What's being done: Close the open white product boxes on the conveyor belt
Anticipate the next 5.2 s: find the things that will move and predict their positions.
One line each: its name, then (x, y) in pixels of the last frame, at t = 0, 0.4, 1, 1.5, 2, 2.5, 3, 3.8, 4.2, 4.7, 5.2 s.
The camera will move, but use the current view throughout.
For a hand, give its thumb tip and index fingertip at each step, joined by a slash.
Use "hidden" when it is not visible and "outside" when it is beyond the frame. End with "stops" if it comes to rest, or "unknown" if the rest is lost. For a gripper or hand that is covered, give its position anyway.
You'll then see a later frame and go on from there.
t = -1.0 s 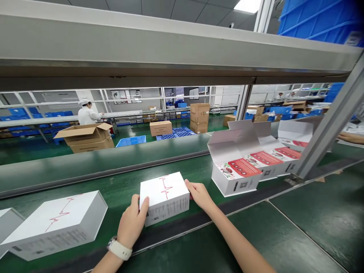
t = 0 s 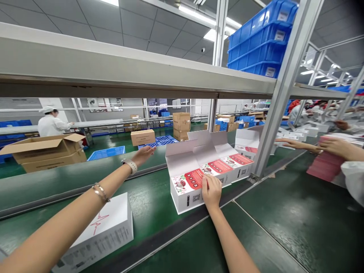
white product box: (189, 187) (179, 190) (159, 198) (143, 206) (106, 219) outside stops
white product box: (217, 171) (217, 171) (217, 171) (217, 171) (217, 171) (217, 171) (160, 208) (138, 209) (105, 215) outside outside
white product box: (238, 163) (238, 163) (238, 163) (238, 163) (238, 163) (238, 163) (238, 163) (238, 163) (238, 163) (150, 197) (146, 205)
left hand: (157, 147)/(154, 153) (168, 145)/(168, 156) (149, 210)/(159, 191) (133, 213)/(129, 193) (96, 197)/(87, 210) (130, 150)/(134, 154) (162, 214)/(163, 182) (129, 226)/(138, 200) (99, 199)/(101, 200) (124, 151)/(128, 155) (140, 204)/(150, 181)
right hand: (204, 180)/(201, 177) (197, 185)/(197, 176) (200, 199)/(190, 189) (159, 205)/(163, 200) (126, 196)/(131, 202) (175, 206)/(172, 206) (216, 198)/(207, 196) (158, 212)/(160, 214) (126, 189)/(131, 196) (181, 205)/(180, 200) (190, 200)/(188, 198)

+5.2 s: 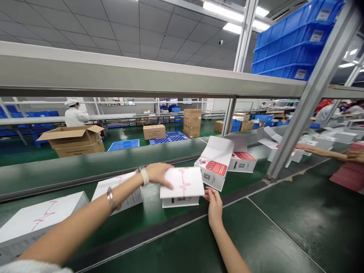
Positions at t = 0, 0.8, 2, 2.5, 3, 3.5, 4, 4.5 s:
white product box: (182, 187) (156, 196) (135, 196) stops
white product box: (213, 168) (213, 168) (167, 180) (183, 186) (185, 185) (187, 180) (184, 177) (186, 179)
white product box: (242, 159) (242, 159) (242, 159) (242, 159) (242, 159) (242, 159) (242, 159) (244, 150)
left hand: (171, 187)/(176, 170) (147, 191)/(143, 195) (161, 177)/(160, 180) (176, 192)/(180, 171) (172, 199)/(182, 176) (182, 178)/(176, 170) (180, 170)/(178, 166) (216, 133)/(210, 132)
right hand: (210, 189)/(207, 188) (172, 185)/(177, 196) unknown

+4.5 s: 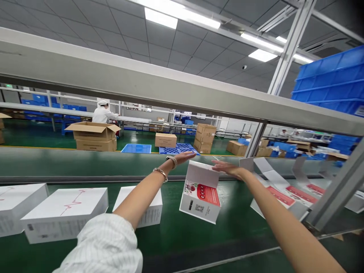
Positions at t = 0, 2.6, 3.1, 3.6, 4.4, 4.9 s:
white product box: (201, 196) (190, 192) stops
white product box: (276, 199) (276, 199) (276, 199) (276, 199) (269, 183) (253, 192)

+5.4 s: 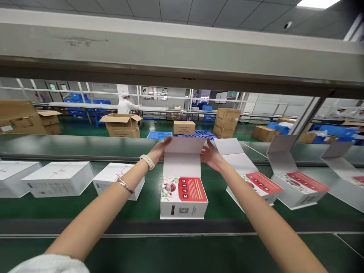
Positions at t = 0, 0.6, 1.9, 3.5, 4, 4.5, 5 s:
white product box: (299, 186) (299, 186) (299, 186) (299, 186) (298, 183) (292, 184) (296, 184)
left hand: (170, 137)/(174, 141) (169, 209)/(177, 193) (221, 148)/(210, 149) (248, 179)/(229, 177) (288, 139)/(282, 148) (320, 198)/(309, 179) (321, 196)/(294, 174)
right hand: (209, 139)/(197, 146) (203, 208)/(197, 187) (278, 166)/(268, 169) (281, 180)/(279, 195) (323, 137)/(303, 143) (334, 196)/(316, 173) (334, 195)/(318, 191)

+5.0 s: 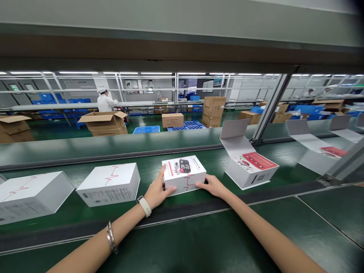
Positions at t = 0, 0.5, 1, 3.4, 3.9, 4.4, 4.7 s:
white product box: (184, 174) (177, 174) (181, 177) stops
left hand: (175, 188)/(164, 165) (164, 165)/(161, 165) (174, 154)/(164, 144) (291, 241)/(268, 211) (281, 224)/(269, 206) unknown
right hand: (197, 185)/(195, 180) (189, 163)/(196, 177) (244, 146)/(239, 145) unknown

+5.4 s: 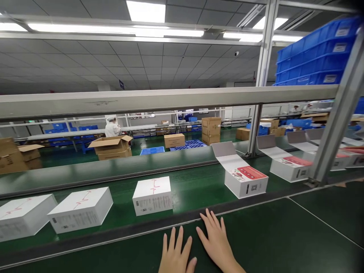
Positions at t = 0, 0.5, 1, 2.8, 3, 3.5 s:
white product box: (245, 179) (245, 179) (245, 179) (204, 188) (200, 187) (197, 190)
left hand: (194, 258)/(195, 237) (206, 233)/(203, 226) (199, 152)/(202, 157) unknown
right hand: (198, 227)/(200, 214) (240, 200)/(247, 193) (264, 188)/(273, 187) (213, 190)/(214, 191) (209, 183)/(211, 184) (224, 186)/(216, 183)

